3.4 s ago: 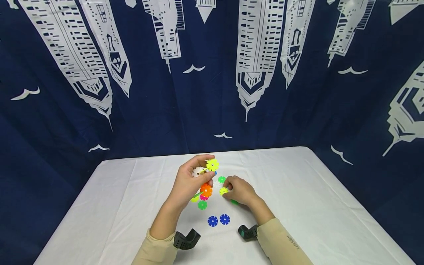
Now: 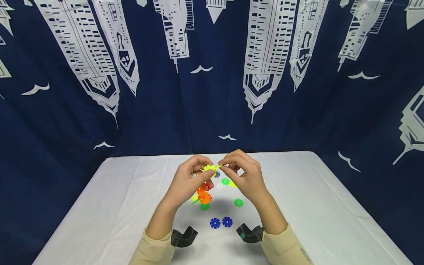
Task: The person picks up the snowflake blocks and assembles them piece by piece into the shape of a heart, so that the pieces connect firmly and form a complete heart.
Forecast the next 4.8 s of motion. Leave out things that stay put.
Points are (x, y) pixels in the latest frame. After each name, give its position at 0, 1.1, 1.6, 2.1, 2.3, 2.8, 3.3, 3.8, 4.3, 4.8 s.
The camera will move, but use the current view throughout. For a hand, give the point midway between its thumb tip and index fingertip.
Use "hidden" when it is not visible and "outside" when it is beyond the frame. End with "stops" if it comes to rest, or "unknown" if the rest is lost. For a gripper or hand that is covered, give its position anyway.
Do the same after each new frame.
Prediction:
multicolored snowflake block chain: (203, 186) (202, 173) (200, 172) (199, 171) (199, 171) (200, 171) (200, 172) (200, 173) (202, 175) (203, 176)
yellow snowflake block: (219, 166) (213, 167) (211, 165) (209, 164) (209, 164) (211, 165) (211, 165) (212, 167) (215, 170) (217, 171)
pink snowflake block: (208, 198) (208, 198) (208, 198) (208, 198) (210, 198) (212, 199) (214, 197) (224, 173) (229, 163) (227, 166)
right hand: (225, 167) (226, 165) (212, 191) (211, 198) (211, 200) (214, 201) (215, 199) (223, 173) (233, 161) (230, 164)

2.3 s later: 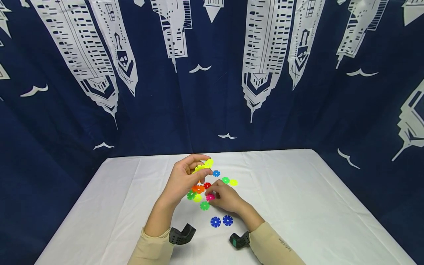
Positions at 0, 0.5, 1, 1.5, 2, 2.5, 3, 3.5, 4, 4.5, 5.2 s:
multicolored snowflake block chain: (198, 170) (199, 170) (199, 171) (200, 172) (202, 174) (203, 175) (203, 175) (203, 175) (203, 173) (204, 180) (197, 173)
yellow snowflake block: (209, 163) (210, 164) (211, 164) (212, 166) (214, 169) (216, 170) (216, 171) (216, 172) (215, 170) (210, 169) (204, 168)
pink snowflake block: (210, 197) (212, 197) (214, 196) (224, 172) (228, 161) (226, 165) (224, 166) (222, 166) (221, 165) (215, 164) (210, 164)
left hand: (215, 165) (215, 166) (216, 166) (217, 168) (220, 170) (222, 172) (222, 173) (223, 175) (221, 170) (217, 163) (216, 164)
right hand: (211, 199) (214, 199) (215, 198) (222, 172) (232, 159) (229, 163) (227, 165) (226, 166) (226, 164) (225, 163) (216, 181)

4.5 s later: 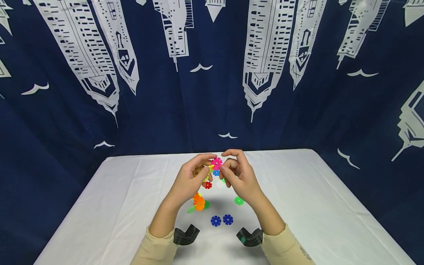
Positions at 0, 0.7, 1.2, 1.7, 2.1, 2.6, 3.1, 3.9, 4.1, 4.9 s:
multicolored snowflake block chain: (205, 179) (198, 172) (198, 172) (198, 172) (198, 172) (198, 171) (198, 172) (202, 175) stops
green snowflake block: (206, 205) (206, 205) (206, 205) (206, 205) (207, 203) (206, 196) (219, 169) (227, 163) (225, 164) (224, 165)
left hand: (218, 162) (217, 164) (217, 164) (218, 164) (218, 164) (217, 164) (218, 165) (222, 170) stops
right hand: (226, 162) (217, 181) (212, 197) (209, 205) (211, 204) (211, 196) (220, 171) (231, 161) (229, 164) (227, 166)

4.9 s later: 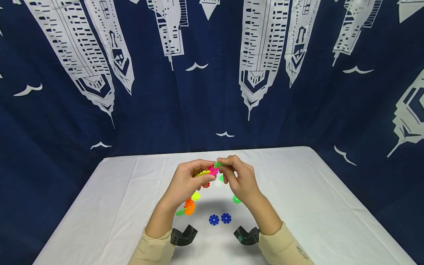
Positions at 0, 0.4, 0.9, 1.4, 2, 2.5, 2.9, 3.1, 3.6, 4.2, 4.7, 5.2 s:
multicolored snowflake block chain: (200, 174) (202, 175) (195, 188) (193, 187) (194, 187) (194, 187) (196, 189) (195, 188) (195, 184) (200, 183) (198, 175) (197, 175)
yellow snowflake block: (207, 172) (209, 172) (201, 180) (201, 178) (199, 179) (200, 179) (202, 178) (201, 175) hidden hidden hidden hidden
pink snowflake block: (213, 170) (215, 170) (209, 169) (205, 167) (205, 166) (206, 167) (206, 166) (203, 163) (201, 162) (208, 169) stops
green snowflake block: (218, 165) (222, 162) (215, 161) (210, 158) (209, 157) (210, 157) (209, 157) (203, 154) (203, 154) (212, 159) (218, 167) (216, 169)
green snowflake block: (237, 199) (237, 199) (237, 199) (237, 199) (236, 198) (236, 196) (231, 181) (232, 169) (232, 162) (232, 158) (229, 161) (222, 166)
left hand: (220, 171) (222, 170) (215, 167) (211, 165) (212, 165) (212, 166) (212, 161) (210, 157) (211, 157) (217, 162) (224, 168) (222, 170)
right hand: (224, 165) (225, 162) (225, 160) (233, 191) (240, 200) (239, 197) (235, 182) (234, 171) (234, 161) (234, 156) (231, 159) (229, 162)

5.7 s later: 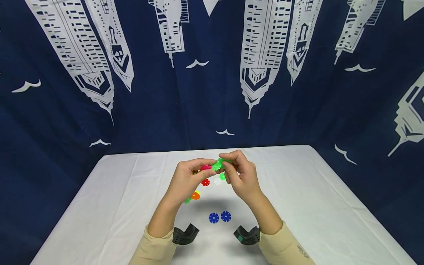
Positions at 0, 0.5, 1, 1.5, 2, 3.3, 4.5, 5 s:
multicolored snowflake block chain: (197, 173) (201, 171) (191, 165) (189, 165) (190, 165) (200, 175) (208, 174) (210, 172)
pink snowflake block: (206, 167) (203, 168) (193, 162) (191, 163) (192, 163) (200, 173) (203, 177) (205, 177)
green snowflake block: (215, 167) (213, 165) (201, 159) (199, 158) (201, 160) (204, 164) (210, 172) (210, 171)
green snowflake block: (221, 163) (220, 161) (206, 154) (205, 153) (207, 155) (208, 158) (218, 167) (217, 169)
yellow snowflake block: (197, 193) (197, 193) (197, 193) (197, 193) (197, 195) (212, 173) (225, 160) (224, 162)
left hand: (221, 168) (221, 167) (208, 160) (205, 159) (206, 161) (211, 158) (226, 169) (227, 170)
right hand: (226, 160) (223, 160) (214, 177) (201, 193) (200, 196) (220, 172) (232, 157) (230, 159)

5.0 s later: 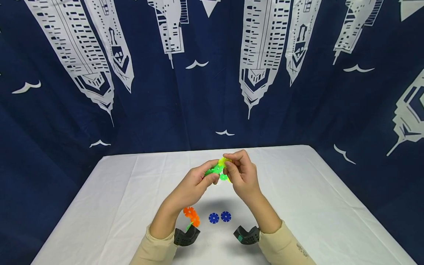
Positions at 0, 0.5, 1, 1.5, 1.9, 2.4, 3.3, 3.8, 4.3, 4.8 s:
multicolored snowflake block chain: (210, 172) (211, 172) (209, 176) (216, 170) (218, 155) (212, 155) (227, 170) (233, 180) (236, 177) (238, 177)
yellow snowflake block: hidden hidden hidden (221, 165) (225, 152) (220, 158) (236, 180) (236, 186) (238, 183) hidden
pink snowflake block: (205, 177) (206, 177) (208, 177) (227, 162) (234, 150) (226, 160) (238, 186) (236, 192) (237, 188) (239, 187)
green snowflake block: (210, 172) (211, 172) (213, 173) (233, 158) (242, 149) (232, 162) (242, 191) (237, 200) (237, 194) (241, 191)
green snowflake block: (217, 169) (218, 169) (218, 168) (241, 155) (250, 147) (238, 164) (246, 195) (236, 205) (235, 198) (241, 195)
yellow snowflake block: (224, 162) (224, 162) (226, 162) (251, 151) (262, 146) (243, 167) (239, 194) (237, 212) (234, 205) (241, 201)
left hand: (227, 170) (228, 170) (226, 165) (215, 161) (215, 169) (202, 160) (217, 169) (207, 169) (196, 185) (196, 183)
right hand: (230, 159) (230, 159) (225, 166) (249, 152) (258, 146) (242, 163) (224, 168) (224, 168) (228, 163) (225, 164)

